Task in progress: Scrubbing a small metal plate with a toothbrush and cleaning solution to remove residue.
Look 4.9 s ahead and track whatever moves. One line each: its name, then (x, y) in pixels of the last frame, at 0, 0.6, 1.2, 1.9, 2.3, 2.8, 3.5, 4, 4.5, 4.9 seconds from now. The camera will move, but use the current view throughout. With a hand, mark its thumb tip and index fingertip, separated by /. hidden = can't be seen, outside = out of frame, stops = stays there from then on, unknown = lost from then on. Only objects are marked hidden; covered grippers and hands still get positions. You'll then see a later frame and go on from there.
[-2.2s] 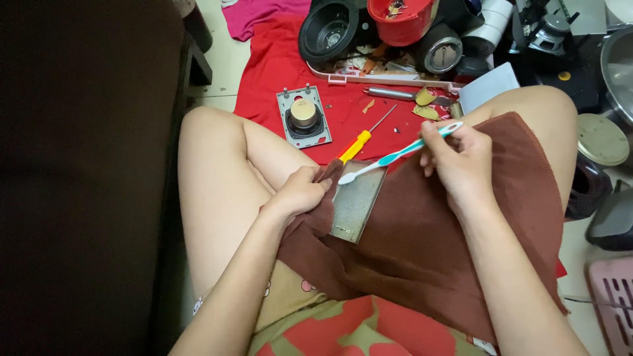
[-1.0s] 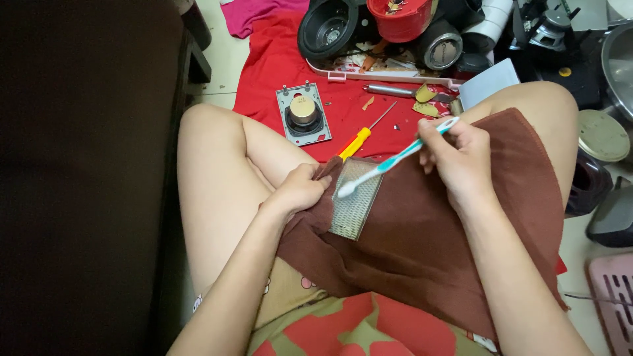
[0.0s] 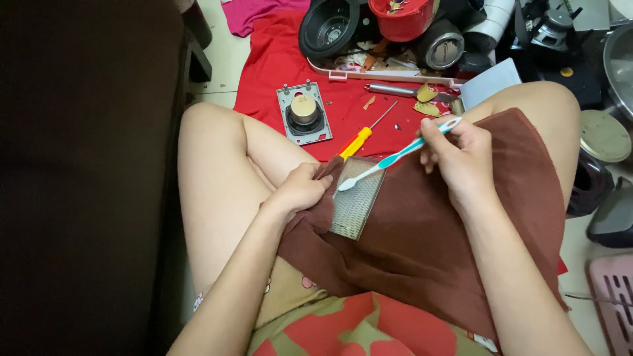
white and teal toothbrush: (400, 155) (396, 158) (408, 142) (429, 142) (440, 146) (441, 142) (421, 149) (402, 168) stops
rectangular metal mesh plate: (355, 199) (355, 200) (357, 199) (359, 200) (355, 199) (354, 197) (353, 183) stops
left hand: (331, 179)/(330, 179) (331, 182)/(330, 180) (330, 180)/(329, 181) (328, 182)/(330, 182) (332, 187)/(326, 186) (330, 185)/(336, 173) (303, 156)/(317, 164) (332, 165)/(322, 168) (331, 168)/(316, 168) (302, 138)/(296, 154)
right hand: (426, 121)/(423, 132) (422, 122)/(419, 129) (436, 115)/(432, 121) (457, 112)/(455, 117) (470, 113)/(471, 123) (473, 110)/(472, 116) (454, 115)/(448, 124) (426, 122)/(419, 139) (426, 121)/(420, 136) (419, 125)/(414, 139)

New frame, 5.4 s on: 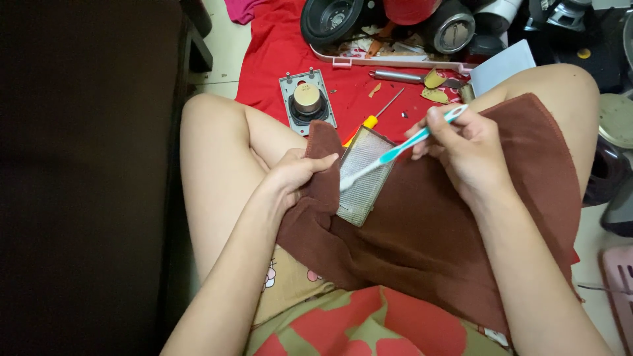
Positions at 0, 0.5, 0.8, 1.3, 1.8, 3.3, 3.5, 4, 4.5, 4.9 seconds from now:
white and teal toothbrush: (403, 148) (398, 148) (389, 163) (388, 158) (408, 139) (396, 162) (393, 162) (397, 160) (401, 159) (396, 163)
rectangular metal mesh plate: (363, 175) (363, 178) (362, 180) (361, 180) (366, 177) (366, 183) (378, 175) stops
brown towel: (430, 224) (429, 224) (429, 225) (429, 225) (429, 224) (436, 225) (430, 223) (450, 226) stops
left hand: (336, 157)/(325, 159) (334, 159)/(328, 162) (334, 159)/(329, 164) (335, 159)/(329, 163) (341, 183)/(337, 162) (331, 186)/(338, 170) (331, 142)/(330, 116) (554, 91)/(521, 105) (546, 185)/(541, 179) (602, 211)/(541, 150)
right hand: (431, 108)/(426, 119) (429, 109)/(420, 120) (411, 123)/(407, 135) (412, 122)/(406, 131) (443, 105)/(436, 117) (415, 127)/(413, 134) (414, 128)/(411, 135) (418, 143)/(414, 143) (417, 143)/(418, 143) (427, 170)/(418, 131)

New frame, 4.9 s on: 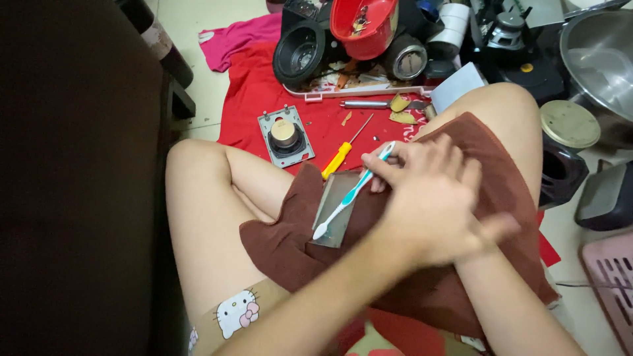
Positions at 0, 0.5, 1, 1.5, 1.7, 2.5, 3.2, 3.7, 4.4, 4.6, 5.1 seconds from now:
white and teal toothbrush: (354, 191) (361, 188) (356, 187) (365, 175) (368, 178) (377, 172) (361, 181) (365, 176) (371, 168) (371, 167) (375, 170)
rectangular metal mesh plate: (335, 210) (335, 210) (326, 214) (334, 213) (337, 217) (342, 206) (322, 189) stops
left hand: (512, 221)/(464, 171) (381, 154)/(356, 118) (304, 194)/(307, 191) (304, 204)/(304, 204) (307, 211)/(299, 204) (305, 201)/(316, 196) (290, 190)/(297, 189) (292, 186)/(296, 189) stops
right hand: (382, 194)/(369, 160) (366, 170)/(366, 172) (370, 155)/(370, 163) (379, 143)/(377, 153) (383, 142)/(380, 153) (396, 129)/(394, 135) (374, 144)/(371, 153) (381, 138)/(381, 146) (394, 127)/(391, 139) stops

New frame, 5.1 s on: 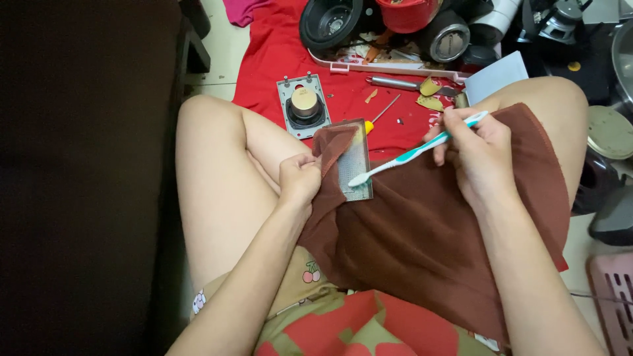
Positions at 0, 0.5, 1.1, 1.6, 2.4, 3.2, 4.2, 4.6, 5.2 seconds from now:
white and teal toothbrush: (417, 150) (409, 152) (439, 141) (376, 180) (384, 172) (387, 183) (393, 161) (398, 163) (391, 173)
rectangular metal mesh plate: (352, 162) (355, 165) (344, 155) (354, 163) (365, 144) (332, 190) (348, 188) (346, 190) (347, 193)
brown towel: (430, 225) (429, 227) (430, 228) (422, 224) (421, 224) (416, 222) (442, 222) (437, 226) (434, 230)
left hand: (321, 156)/(322, 158) (321, 155)/(323, 160) (315, 165)/(330, 164) (336, 148)/(350, 152) (279, 129)/(308, 137) (299, 131)/(315, 145) (347, 150)/(331, 153) (342, 149)/(330, 154) (348, 151)/(336, 157)
right hand: (452, 106)/(444, 117) (441, 111)/(434, 118) (493, 92)/(477, 101) (357, 105)/(370, 135) (368, 61)/(377, 122) (329, 128)/(372, 153) (410, 138)/(420, 133) (416, 137)/(436, 160) (382, 161)/(419, 164)

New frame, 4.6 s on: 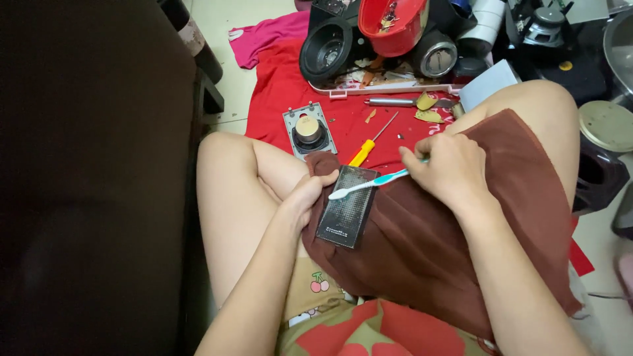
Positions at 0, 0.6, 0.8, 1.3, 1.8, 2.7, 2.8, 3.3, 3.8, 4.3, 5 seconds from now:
white and teal toothbrush: (390, 178) (383, 187) (383, 185) (392, 178) (397, 177) (396, 176) (396, 177) (397, 176) (396, 178) (397, 180) (409, 165)
brown towel: (437, 234) (433, 239) (433, 238) (435, 240) (435, 239) (435, 239) (435, 239) (437, 239) (431, 241) (428, 247) (434, 243)
left hand: (339, 169)/(330, 175) (344, 171)/(335, 177) (347, 171)/(335, 176) (341, 170)/(333, 177) (342, 169)/(332, 175) (340, 167)/(332, 175) (341, 168)/(331, 175) (341, 168)/(333, 175) (340, 170)/(332, 177) (343, 185)/(347, 200) (345, 185)/(346, 201)
right hand: (403, 153)/(424, 172) (373, 177)/(409, 177) (360, 187)/(389, 184) (370, 187)/(393, 183) (376, 190)/(392, 182) (377, 186)/(392, 181) (376, 187)/(392, 181) (377, 185)/(394, 181) (375, 188)/(392, 183) (376, 190)/(395, 184) (391, 170)/(405, 167)

